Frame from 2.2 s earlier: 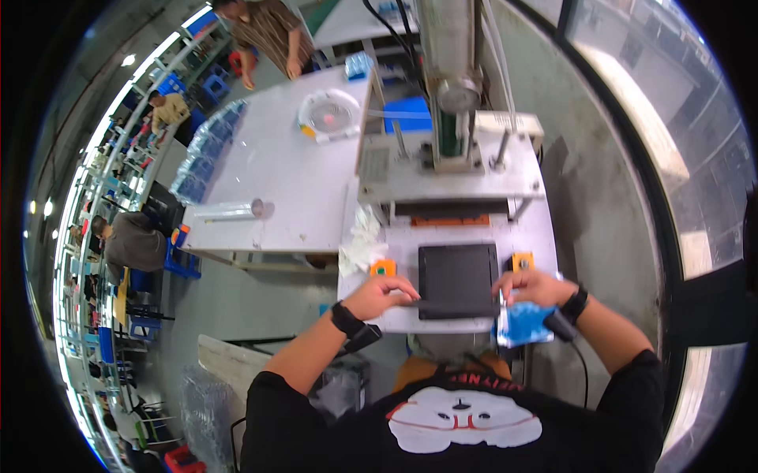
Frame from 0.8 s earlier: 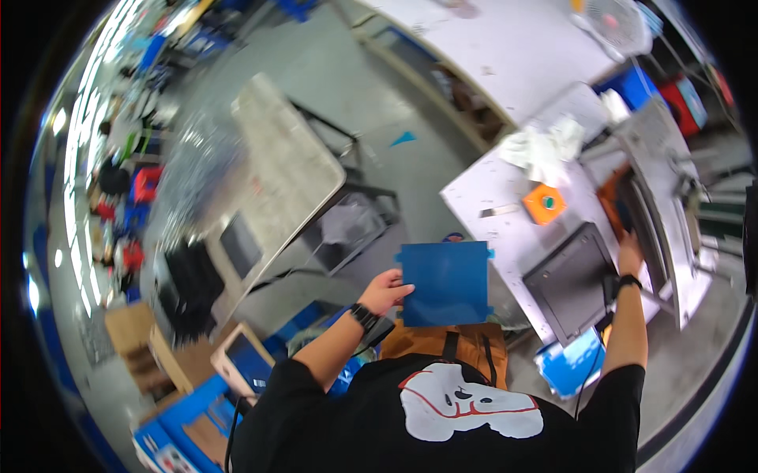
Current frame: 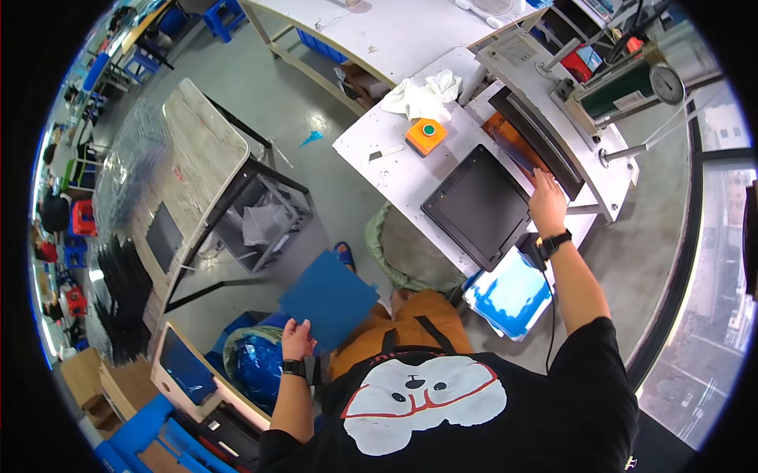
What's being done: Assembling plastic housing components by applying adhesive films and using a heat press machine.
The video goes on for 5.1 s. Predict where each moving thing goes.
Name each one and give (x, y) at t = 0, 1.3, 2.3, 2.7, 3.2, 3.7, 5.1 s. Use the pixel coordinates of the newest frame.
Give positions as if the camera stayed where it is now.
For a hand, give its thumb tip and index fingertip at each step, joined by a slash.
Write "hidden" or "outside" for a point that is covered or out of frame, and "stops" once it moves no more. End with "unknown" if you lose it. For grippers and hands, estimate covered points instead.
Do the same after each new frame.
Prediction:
blue film-covered sheet: (329, 300) (324, 218) (510, 184) (512, 166) (516, 159) (530, 150) (539, 127)
grey sheet with blue tabs: (516, 142) (391, 38) (391, 38) (391, 38) (391, 38) hidden hidden
left hand: (307, 320)/(302, 318) (292, 232)/(291, 225) (473, 157)/(483, 144) (450, 164)/(463, 158) (261, 284)/(261, 285) (281, 312)/(283, 313) (299, 317)/(301, 319)
right hand: (540, 186)/(536, 171) (385, 190)/(396, 178) (529, 213)/(533, 207) (537, 192)/(539, 188) (519, 181)/(534, 163) (537, 174)/(538, 153) (536, 161)/(538, 143)

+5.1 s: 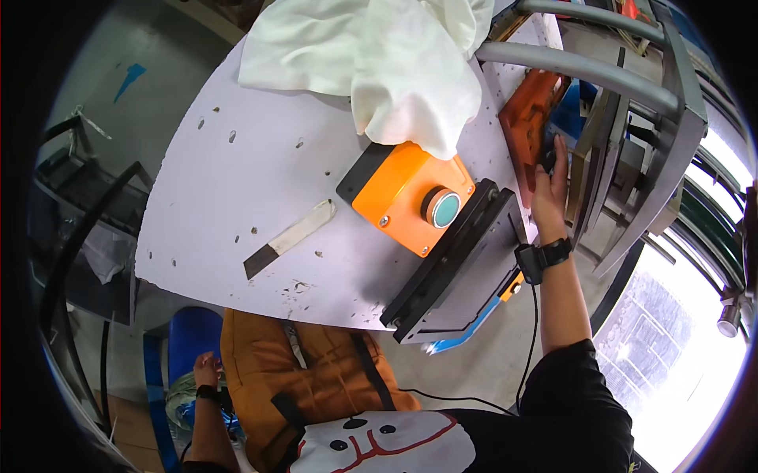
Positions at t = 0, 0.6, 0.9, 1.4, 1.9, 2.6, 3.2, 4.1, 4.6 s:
blue film-covered sheet: (567, 118) (559, 128) (555, 126) (554, 121) (547, 118) (542, 125) (550, 122) hidden hidden
left hand: (210, 355)/(212, 353) (208, 354)/(210, 351) (208, 354)/(210, 350) (207, 351)/(209, 349) (207, 353)/(209, 352) (208, 353)/(210, 354) (207, 349)/(208, 350) (347, 207)/(316, 135) (351, 122)/(304, 81)
right hand: (543, 167)/(554, 138) (523, 174)/(551, 145) (528, 167)/(550, 143) (548, 132)/(567, 118) (546, 110)/(568, 94) (548, 108)/(566, 92) (556, 127)/(569, 120) (509, 288)/(506, 276) (502, 262)/(491, 258)

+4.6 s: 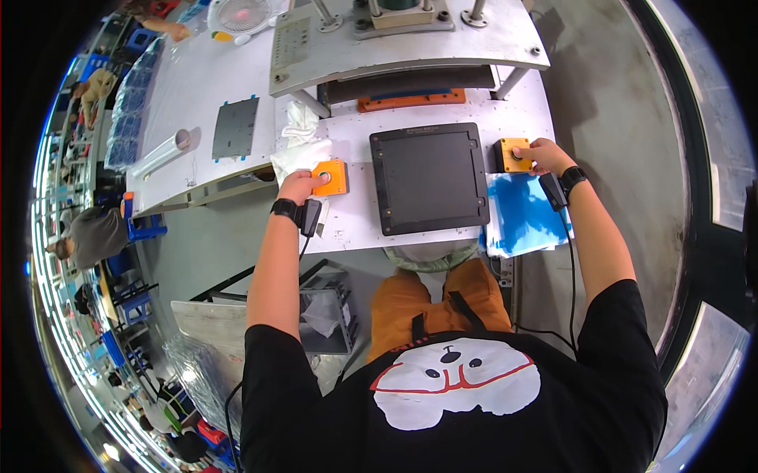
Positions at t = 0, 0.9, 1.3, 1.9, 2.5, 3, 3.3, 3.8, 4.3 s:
left hand: (327, 175)/(316, 176) (428, 379)/(431, 382) (461, 411)/(465, 407) (505, 434)/(506, 433) (521, 329)/(520, 326) (524, 361)/(522, 357) (517, 348)/(515, 347) (514, 397)/(512, 394) outside
right hand: (513, 149)/(529, 153) (471, 254)/(475, 247) (408, 330)/(407, 321) outside outside outside outside outside outside

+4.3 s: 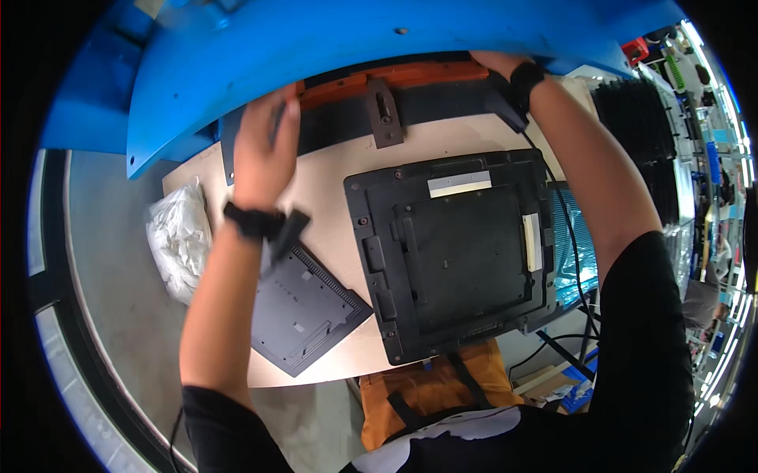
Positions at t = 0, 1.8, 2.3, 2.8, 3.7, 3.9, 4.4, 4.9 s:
black plastic cover with grey insert: (379, 64) (530, 368) (692, 323) (695, 226) (687, 195) (697, 204) stops
black plastic cover with grey insert: (298, 310) (298, 310) (298, 310) (298, 310) (298, 310) (298, 310) (273, 288) (280, 309)
left hand: (291, 108)/(291, 96) (371, 353)/(375, 351) (650, 312)/(652, 307) (674, 229)/(670, 215) (657, 185)/(642, 182) (655, 245)/(647, 244) (272, 336)/(253, 342) (259, 349)/(256, 343)
right hand: (457, 34)/(458, 23) (489, 409)/(485, 392) (662, 355)/(661, 344) (683, 235)/(677, 234) (677, 209)/(669, 220) (676, 228)/(673, 245) (552, 311)/(553, 311) (393, 357)/(400, 355)

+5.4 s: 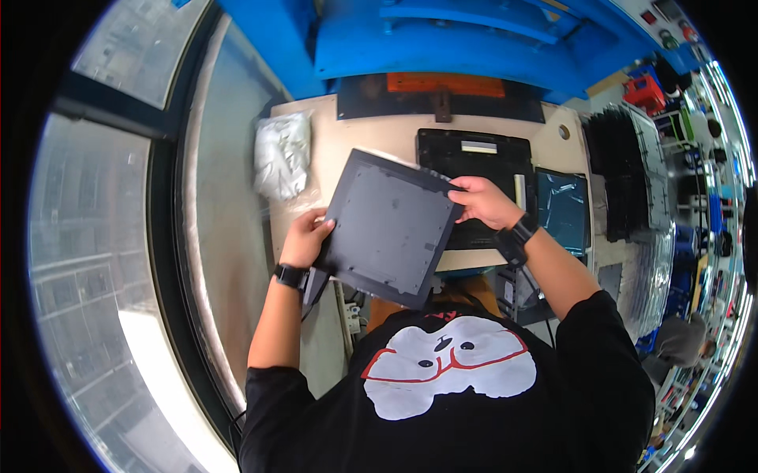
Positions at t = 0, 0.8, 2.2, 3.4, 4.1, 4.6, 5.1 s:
black plastic cover with grey insert: (390, 228) (445, 79) (477, 69) (433, 59) (438, 55) (434, 56) (444, 58)
left hand: (331, 220)/(332, 211) (402, 116)/(402, 102) (416, 84)/(444, 72) (389, 49)/(388, 26) (406, 51)/(405, 25) (411, 47)/(405, 19) (414, 46)/(409, 20)
right hand: (453, 190)/(444, 187) (494, 73)/(490, 73) (485, 107)/(481, 92) (475, 43)/(476, 36) (465, 38)/(467, 33) (458, 37)/(462, 32) (464, 60)/(468, 53)

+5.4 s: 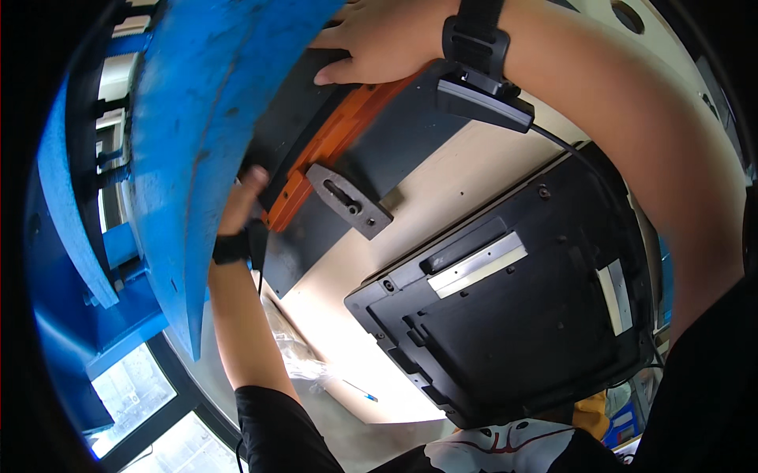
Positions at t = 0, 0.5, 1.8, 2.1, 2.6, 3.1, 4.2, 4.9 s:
black plastic cover with grey insert: (291, 116) (304, 120) (324, 58) (324, 58) (324, 58) (324, 58) hidden hidden
left hand: (266, 163)/(232, 126) (281, 179)/(253, 153) (303, 224)/(269, 185) (299, 223)/(272, 186) (338, 145)/(291, 90) (361, 313)/(345, 287) unknown
right hand: (329, 70)/(310, 30) (357, 88)/(329, 39) (626, 450)/(626, 420) (624, 446)/(619, 418) (618, 431)/(615, 401) (614, 441)/(614, 415) unknown

